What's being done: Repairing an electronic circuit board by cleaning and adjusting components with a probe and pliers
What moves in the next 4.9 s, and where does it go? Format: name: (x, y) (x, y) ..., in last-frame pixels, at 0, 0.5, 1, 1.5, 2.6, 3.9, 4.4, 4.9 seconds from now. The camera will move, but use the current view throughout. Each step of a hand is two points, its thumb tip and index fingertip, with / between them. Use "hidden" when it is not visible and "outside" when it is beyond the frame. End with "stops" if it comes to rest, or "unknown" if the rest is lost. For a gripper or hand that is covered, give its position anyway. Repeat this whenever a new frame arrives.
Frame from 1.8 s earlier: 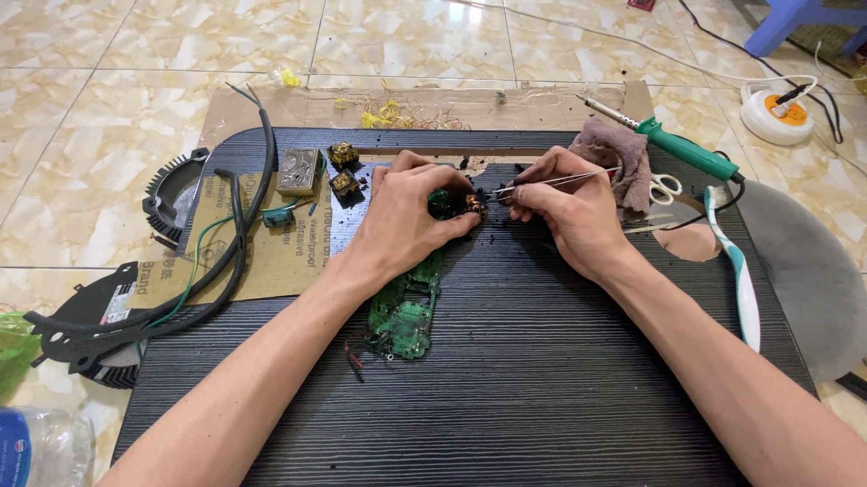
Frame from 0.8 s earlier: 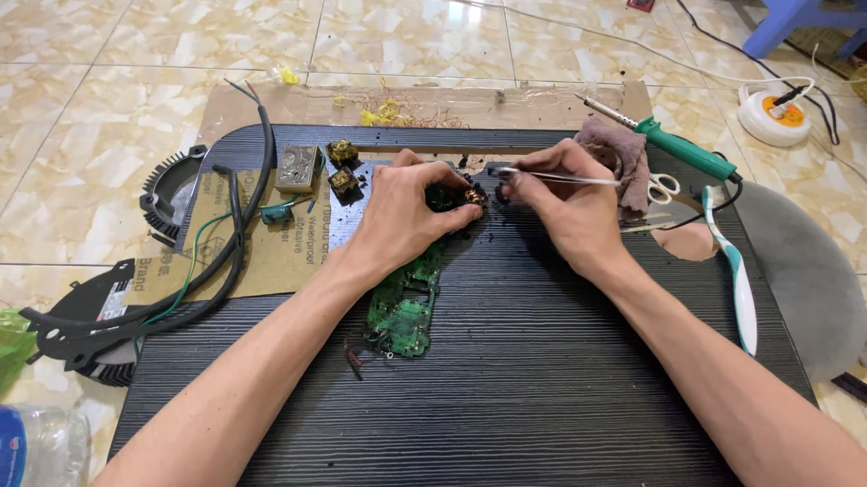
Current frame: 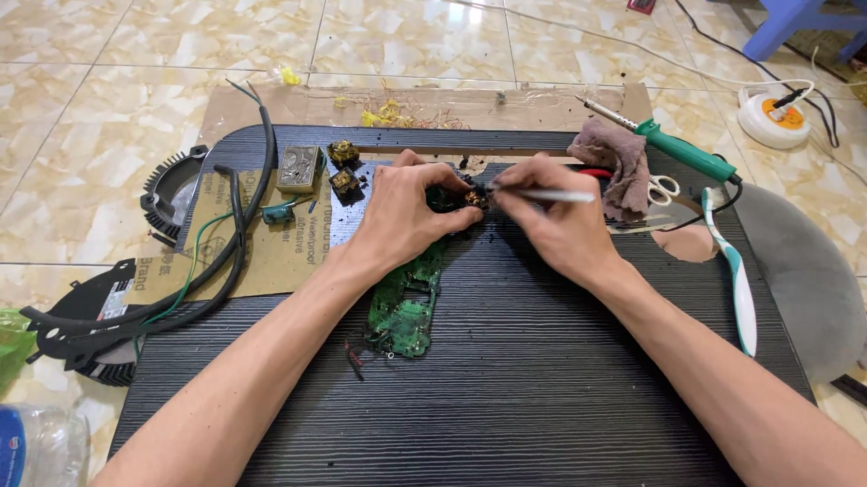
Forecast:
metal tweezers: (545, 195) (552, 173) (545, 181) (561, 167) (554, 163) (560, 168) (543, 190) (567, 163)
right hand: (490, 196)/(496, 184) (503, 187)/(514, 176) (490, 192)/(495, 178) (509, 177)/(520, 165) (510, 183)/(519, 175) (506, 178)/(517, 164) (487, 194)/(497, 182) (518, 168)/(531, 163)

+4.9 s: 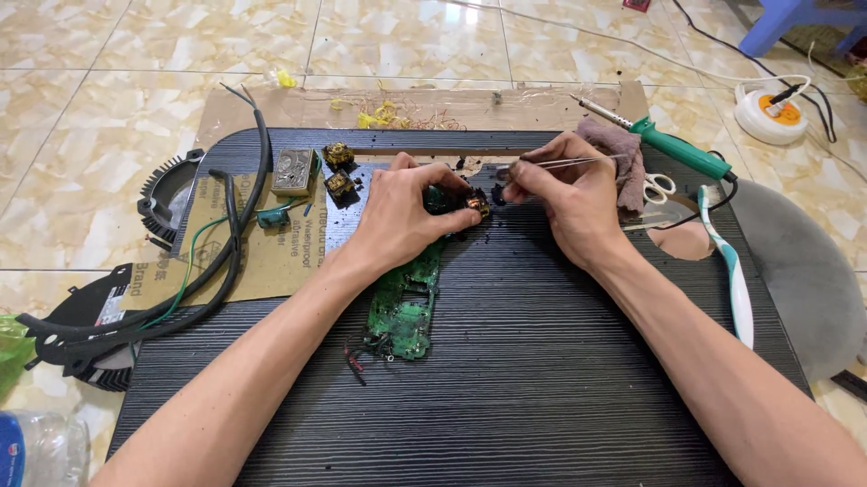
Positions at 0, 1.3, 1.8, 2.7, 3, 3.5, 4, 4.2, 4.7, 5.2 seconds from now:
metal tweezers: (561, 162) (548, 182) (553, 172) (560, 167) (559, 164) (556, 164) (550, 170) (551, 175) (548, 181) (552, 166)
left hand: (476, 214)/(468, 192) (477, 213)/(463, 193) (479, 214)/(467, 193) (489, 226)/(467, 190) (488, 227)/(466, 176) (471, 223)/(470, 186) (473, 215)/(460, 191) stops
right hand: (512, 168)/(525, 164) (486, 196)/(498, 178) (498, 187)/(511, 173) (508, 171)/(521, 160) (508, 170)/(520, 158) (513, 175)/(521, 162) (499, 183)/(509, 175) (497, 187)/(507, 174) (497, 187)/(505, 177) (505, 179)/(518, 173)

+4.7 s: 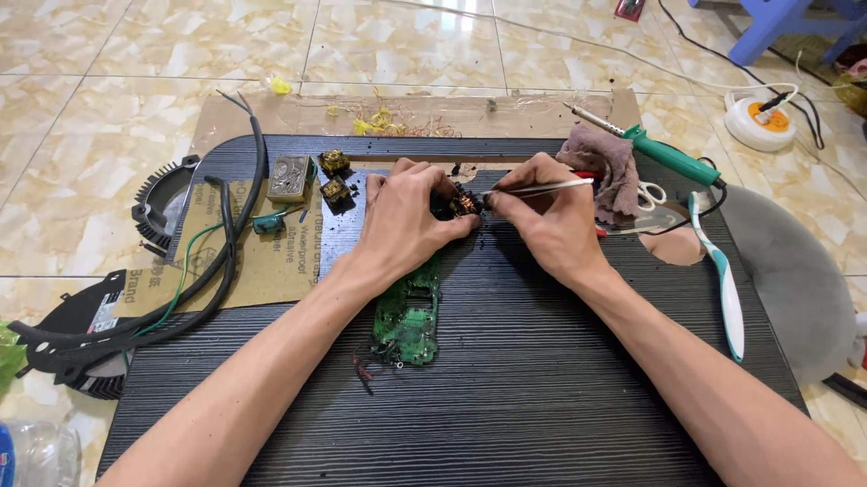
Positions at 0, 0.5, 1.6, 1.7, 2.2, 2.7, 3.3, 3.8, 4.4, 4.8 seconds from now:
metal tweezers: (542, 188) (546, 173) (542, 175) (541, 176) (542, 169) (551, 166) (534, 170) stops
right hand: (492, 194)/(500, 184) (500, 185)/(512, 180) (495, 186)/(505, 176) (493, 189)/(502, 176) (491, 186)/(503, 176) (498, 170)/(513, 164) (486, 184)/(500, 176) (490, 182)/(503, 172) (493, 183)/(507, 179) (485, 185)/(499, 173)

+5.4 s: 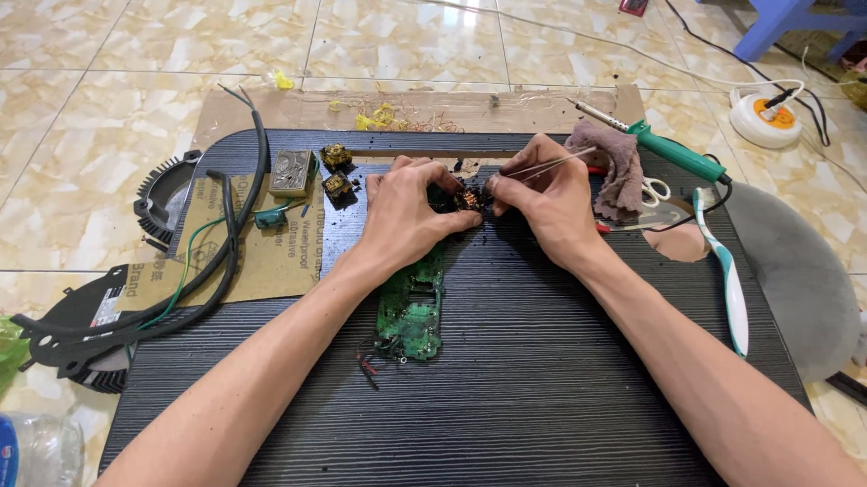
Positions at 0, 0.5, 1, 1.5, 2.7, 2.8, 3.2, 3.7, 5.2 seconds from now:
small copper-wound transformer: (470, 200) (471, 200) (470, 199) (472, 200) (467, 199) (467, 199) (468, 198) (469, 200) (432, 153)
left hand: (478, 220)/(461, 196) (479, 219)/(461, 198) (479, 219)/(462, 196) (478, 222)/(460, 194) (480, 224)/(460, 193) (480, 222)/(459, 191) (482, 220)/(455, 190) (481, 223)/(453, 192) (428, 167)/(442, 135)
right hand: (488, 182)/(504, 169) (487, 175)/(500, 164) (493, 176)/(504, 167) (492, 179)/(505, 168) (496, 174)/(511, 168) (494, 178)/(510, 169) (497, 174)/(511, 166) (495, 177)/(508, 173) (526, 147)/(529, 147)

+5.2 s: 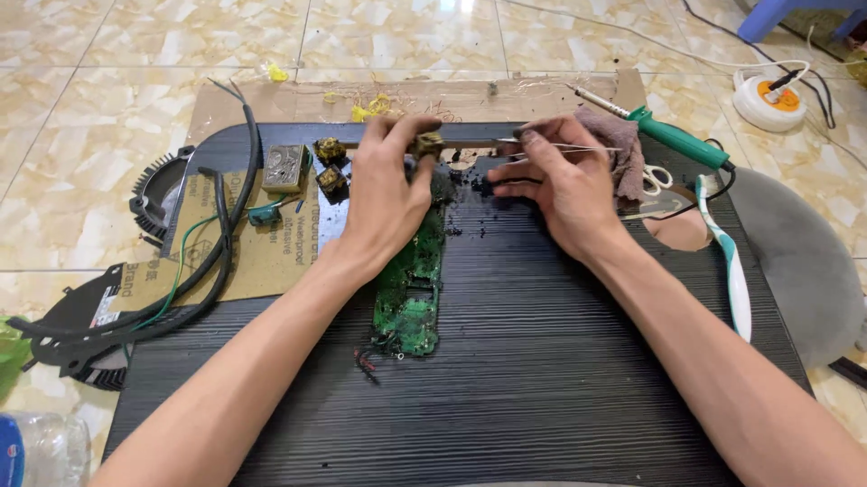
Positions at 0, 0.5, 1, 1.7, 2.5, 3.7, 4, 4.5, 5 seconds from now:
metal tweezers: (558, 149) (599, 152) (549, 308) (481, 158) (425, 259) (534, 151) (453, 240) (400, 188) (420, 183)
green circuit board: (412, 271) (416, 272) (385, 266) (370, 281) (356, 288) (379, 284) (371, 287) (365, 301) (365, 302)
small copper-wound transformer: (428, 143) (372, 174) hidden hidden hidden hidden hidden hidden hidden
mauve cleaning cloth: (616, 147) (579, 132) (472, 263) (440, 140) (375, 184) (530, 106) (424, 173) (378, 194) (382, 170)
left hand: (425, 157)/(438, 124) (443, 224)/(405, 176) (412, 200)/(390, 163) (393, 219)/(381, 190) (366, 221)/(349, 198) (402, 222)/(389, 202) (393, 222)/(379, 204) (386, 235)/(370, 218) (384, 238)/(371, 221)
right hand: (525, 135)/(528, 135) (587, 156)/(583, 124) (515, 268)/(492, 273) (468, 142)/(446, 150) (386, 247)/(379, 251) (537, 149)/(518, 145) (448, 231)/(418, 239) (390, 210)/(365, 175) (408, 220)/(394, 191)

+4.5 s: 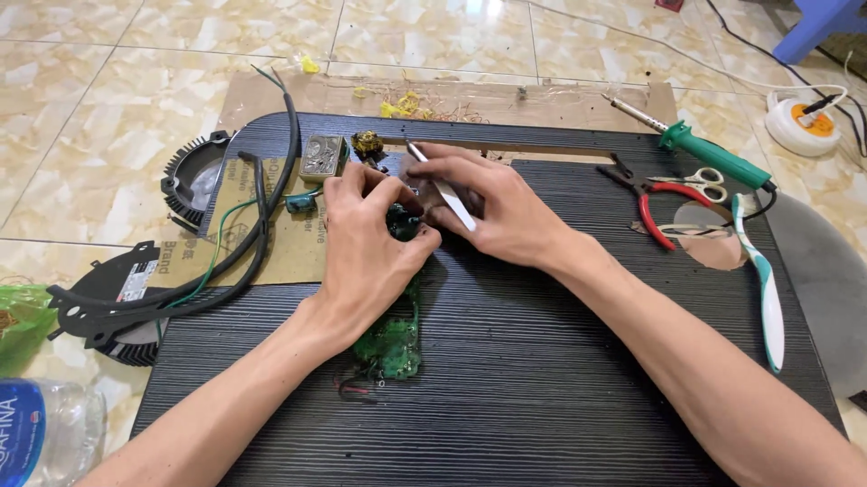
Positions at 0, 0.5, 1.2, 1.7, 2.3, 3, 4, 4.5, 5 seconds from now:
metal tweezers: (443, 188) (460, 185) (506, 159) (541, 138) (572, 129) hidden (472, 158) (648, 103) (630, 130)
green circuit board: (397, 298) (396, 298) (396, 300) (396, 298) (395, 298) (394, 300) (390, 305) (429, 268) (434, 261)
mauve cleaning cloth: (425, 192) (428, 169) (504, 99) (500, 118) (523, 122) (497, 200) (460, 147) (616, 132) (608, 132)
left hand: (423, 234)/(409, 216) (420, 236)/(409, 219) (417, 239)/(407, 221) (418, 237)/(406, 222) (421, 236)/(411, 219) (420, 235)/(412, 221) (428, 232)/(413, 221) (469, 200)/(456, 186) (458, 192)/(460, 149)
right hand: (430, 209)/(410, 173) (446, 220)/(434, 190) (523, 115)/(488, 109) (537, 144)/(507, 145) (561, 144)/(542, 140) (537, 234)/(515, 230) (481, 171)/(456, 169) (625, 154)/(614, 151) (589, 145)/(612, 112)

